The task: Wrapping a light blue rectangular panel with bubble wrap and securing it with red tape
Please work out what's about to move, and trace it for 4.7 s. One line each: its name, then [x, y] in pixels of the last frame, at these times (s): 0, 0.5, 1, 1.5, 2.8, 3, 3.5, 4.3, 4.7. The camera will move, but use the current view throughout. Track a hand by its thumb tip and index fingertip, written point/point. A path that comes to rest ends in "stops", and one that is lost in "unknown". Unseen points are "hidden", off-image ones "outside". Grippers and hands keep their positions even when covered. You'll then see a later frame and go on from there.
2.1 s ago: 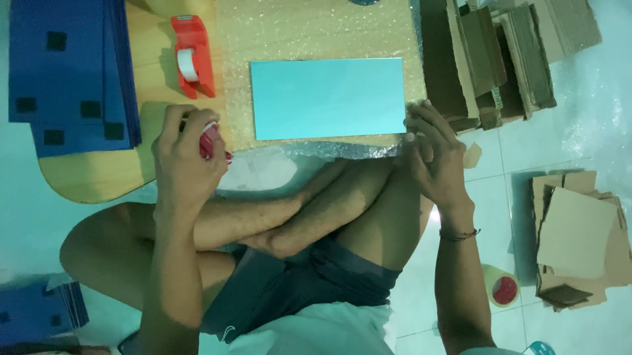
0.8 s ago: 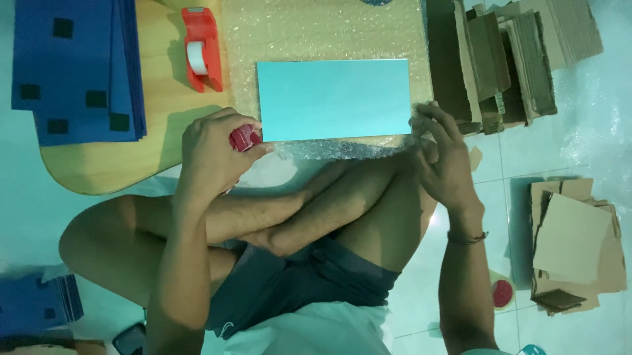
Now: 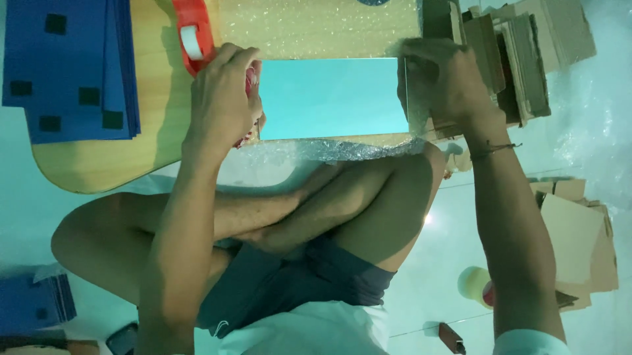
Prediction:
red and white striped cloth: [250, 99] [249, 103] [250, 105] [252, 101] [227, 102] [277, 95] [302, 104] [295, 102] [302, 122]
left hand: [246, 91]/[255, 59] [248, 93]/[256, 66] [249, 90]/[257, 69] [249, 91]/[258, 74] [221, 118]/[223, 76] [265, 100]/[280, 68] [306, 133]/[313, 116] [294, 127]/[306, 114] [302, 137]/[311, 131]
right hand: [417, 79]/[405, 47] [413, 73]/[404, 53] [413, 70]/[403, 52] [411, 82]/[407, 59] [380, 162]/[417, 79] [382, 160]/[428, 82] [397, 142]/[407, 109] stops

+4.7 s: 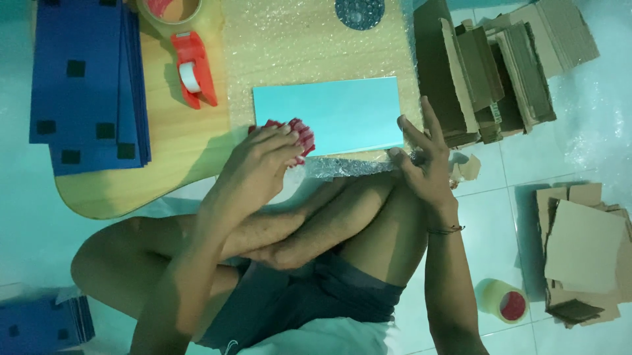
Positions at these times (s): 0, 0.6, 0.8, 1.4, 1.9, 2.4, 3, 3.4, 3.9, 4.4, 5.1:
red and white striped cloth: [291, 139] [383, 124] [387, 119] [387, 123] [385, 101] [340, 95] [282, 114] [281, 138] [350, 131] [396, 118] [387, 90]
left hand: [292, 153]/[301, 147] [383, 140]/[389, 139] [384, 134]/[393, 133] [378, 135]/[393, 134] [380, 112]/[389, 113] [345, 107]/[352, 102] [283, 129]/[292, 122] [279, 152]/[288, 148] [349, 142]/[352, 145] [396, 131]/[385, 137] [380, 104]/[385, 101]
right hand: [390, 150]/[398, 117] [388, 151]/[397, 117] [395, 146]/[408, 112] [395, 145]/[424, 120] [394, 143]/[422, 120] [396, 142]/[423, 117] [397, 140]/[426, 115] [406, 140]/[418, 106] stops

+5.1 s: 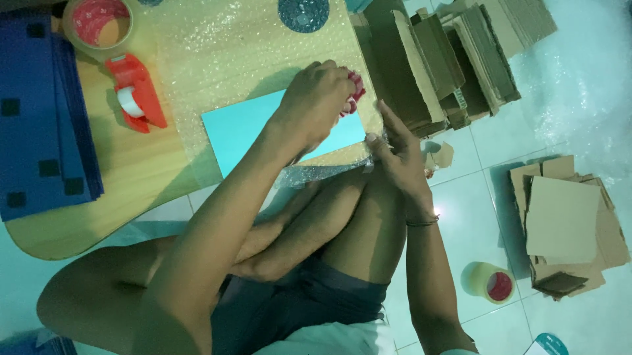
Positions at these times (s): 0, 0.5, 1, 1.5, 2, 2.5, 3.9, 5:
red and white striped cloth: [347, 91] [313, 100] [242, 123] [240, 154] [297, 143] [347, 125] [238, 118] [346, 131]
left hand: [342, 106]/[345, 102] [319, 114]/[320, 109] [250, 146]/[250, 131] [248, 174]/[247, 165] [309, 161]/[300, 161] [349, 145]/[341, 139] [249, 134]/[251, 126] [355, 144]/[343, 147]

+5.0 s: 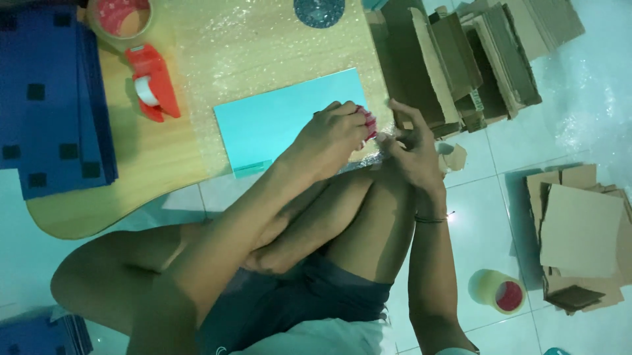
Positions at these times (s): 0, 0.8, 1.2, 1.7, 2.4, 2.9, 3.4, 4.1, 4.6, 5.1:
red and white striped cloth: [362, 125] [351, 85] [291, 99] [251, 127] [318, 138] [371, 128] [350, 88] [273, 109] [255, 126] [326, 134]
left hand: [370, 139]/[359, 142] [342, 105]/[351, 107] [296, 118]/[298, 116] [248, 138]/[259, 141] [325, 156]/[322, 155] [373, 145]/[369, 137] [343, 100]/[348, 104] [272, 122]/[283, 122] [252, 143]/[247, 154] [329, 153]/[324, 151]

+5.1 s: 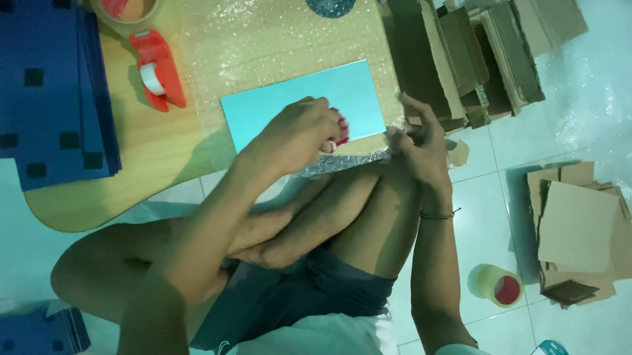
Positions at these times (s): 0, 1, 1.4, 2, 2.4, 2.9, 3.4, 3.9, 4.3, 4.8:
red and white striped cloth: [333, 129] [369, 90] [352, 78] [342, 90] [320, 95] [322, 114] [315, 135] [303, 136] [286, 120] [267, 116]
left hand: [336, 149]/[330, 146] [379, 98]/[372, 109] [366, 83]/[362, 96] [348, 102]/[351, 110] [322, 111]/[330, 115] [322, 130]/[327, 130] [316, 145]/[319, 146] [301, 149]/[308, 149] [287, 133]/[291, 137] [266, 133]/[270, 138]

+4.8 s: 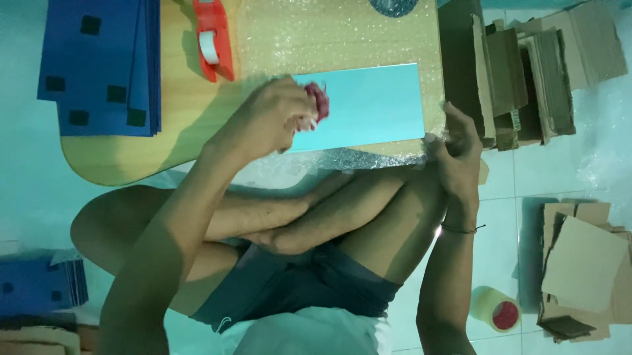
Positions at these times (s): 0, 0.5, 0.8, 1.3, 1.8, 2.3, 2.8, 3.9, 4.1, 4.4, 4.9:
red and white striped cloth: [312, 104] [299, 109] [301, 124] [313, 127] [364, 121] [418, 117] [407, 82] [296, 122] [319, 124] [372, 124] [420, 118]
left hand: [308, 121]/[311, 126] [295, 123]/[300, 130] [294, 133]/[300, 138] [314, 137]/[306, 148] [370, 135]/[361, 136] [421, 139]/[413, 131] [401, 98]/[398, 105] [300, 140]/[291, 143] [327, 142]/[310, 147] [373, 145]/[367, 142] [417, 144]/[411, 130]

